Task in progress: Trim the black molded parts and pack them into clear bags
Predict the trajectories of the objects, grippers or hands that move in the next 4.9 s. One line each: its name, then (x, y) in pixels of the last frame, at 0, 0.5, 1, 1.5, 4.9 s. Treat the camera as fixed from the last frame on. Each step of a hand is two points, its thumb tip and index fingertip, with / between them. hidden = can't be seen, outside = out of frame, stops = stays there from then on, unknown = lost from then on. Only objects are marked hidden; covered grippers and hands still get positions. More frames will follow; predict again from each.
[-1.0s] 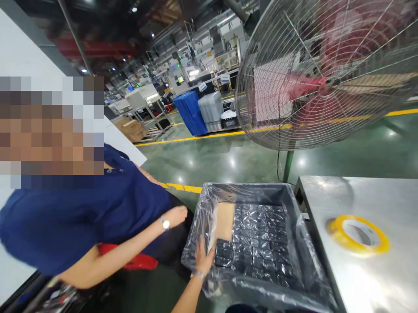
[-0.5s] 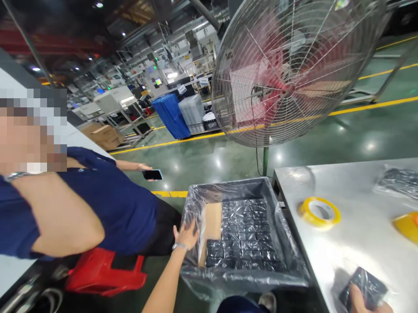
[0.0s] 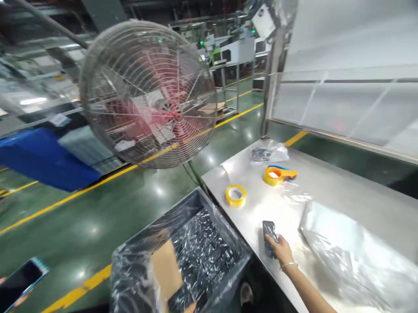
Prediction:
black molded part in clear bag: (270, 238) outside outside outside hidden
left hand: (213, 271)/(212, 267) (320, 290)/(320, 286) outside outside unknown
right hand: (268, 232)/(269, 238) outside/(310, 294) outside unknown

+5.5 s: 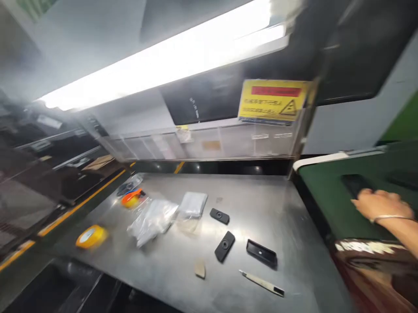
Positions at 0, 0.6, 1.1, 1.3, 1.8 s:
long black molded shell: (356, 186) (190, 276) (181, 283) (182, 283) (174, 277)
right hand: (340, 187)/(360, 195) (174, 281)/(175, 261) (170, 271)/(169, 262) (169, 271)/(168, 267) (168, 268)/(168, 257)

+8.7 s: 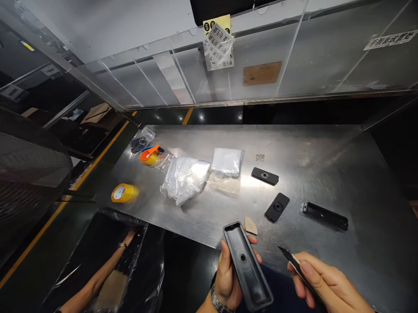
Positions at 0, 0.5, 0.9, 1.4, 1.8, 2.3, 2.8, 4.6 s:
long black molded shell: (248, 264) (248, 261) (247, 251) (251, 271) (255, 274) (260, 276) (264, 279) (255, 267)
cream-handled trimming knife: (302, 273) (306, 274) (309, 275) (313, 276) (310, 272) (307, 272) (305, 280) hidden
left hand: (225, 239)/(243, 230) (231, 230)/(254, 229) (240, 265)/(231, 230) (262, 301)/(233, 262) (269, 304)/(239, 274) (273, 297)/(247, 285) (271, 304)/(254, 297) (259, 293)/(236, 251)

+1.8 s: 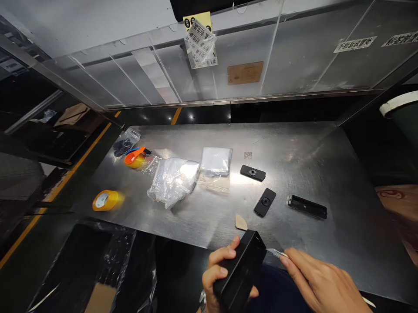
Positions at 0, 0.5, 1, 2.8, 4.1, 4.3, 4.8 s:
long black molded shell: (242, 271) (247, 272) (251, 274) (243, 264) (244, 270) (243, 271) (246, 278)
cream-handled trimming knife: (294, 262) (291, 262) (289, 269) hidden (328, 278) (328, 280) (318, 282)
left hand: (256, 299)/(226, 273) (259, 291)/(234, 283) (258, 298)/(241, 294) (246, 289)/(224, 249) (251, 298)/(228, 256) (253, 298)/(228, 258) (260, 304)/(233, 269)

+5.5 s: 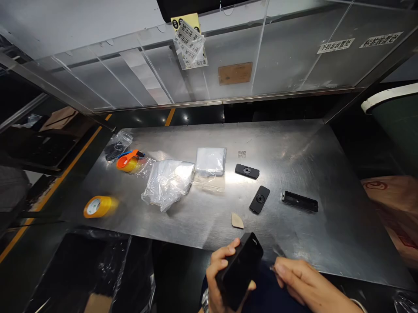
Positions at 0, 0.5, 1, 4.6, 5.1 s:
long black molded shell: (240, 270) (240, 273) (234, 264) (121, 279) (175, 276)
cream-handled trimming knife: (291, 276) (280, 254) (280, 257) (296, 235) (296, 235)
left hand: (251, 289)/(227, 264) (254, 296)/(227, 272) (243, 285)/(218, 256) (122, 261)/(135, 266) (177, 253)/(183, 264)
right hand: (275, 260)/(284, 286) (262, 249)/(265, 256) (260, 241)/(258, 250) outside outside

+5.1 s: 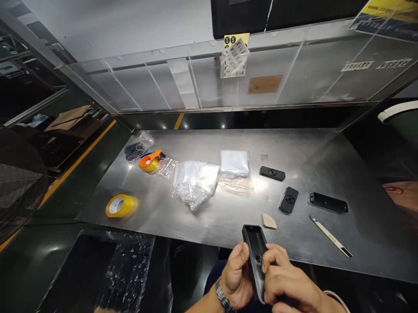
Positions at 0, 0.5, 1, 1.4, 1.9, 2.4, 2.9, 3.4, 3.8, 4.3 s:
long black molded shell: (257, 262) (313, 263) (316, 260) (300, 259) (298, 262) (292, 248) (287, 247) (280, 235) (281, 231) (278, 231)
left hand: (248, 241)/(256, 252) (297, 241)/(306, 253) (304, 237)/(319, 253) (293, 236)/(313, 252) (286, 237)/(302, 244) (278, 233)/(285, 227) (281, 240)/(274, 222) (269, 227)/(266, 211) (267, 225)/(264, 207) (273, 233)/(260, 207)
right hand: outside/(271, 308) outside (327, 293)/(319, 287) (302, 294)/(301, 284) (291, 247)/(288, 254) (309, 227)/(299, 228) (298, 245)/(300, 262) (306, 240)/(292, 242) (306, 239)/(292, 238) (290, 245)/(282, 237)

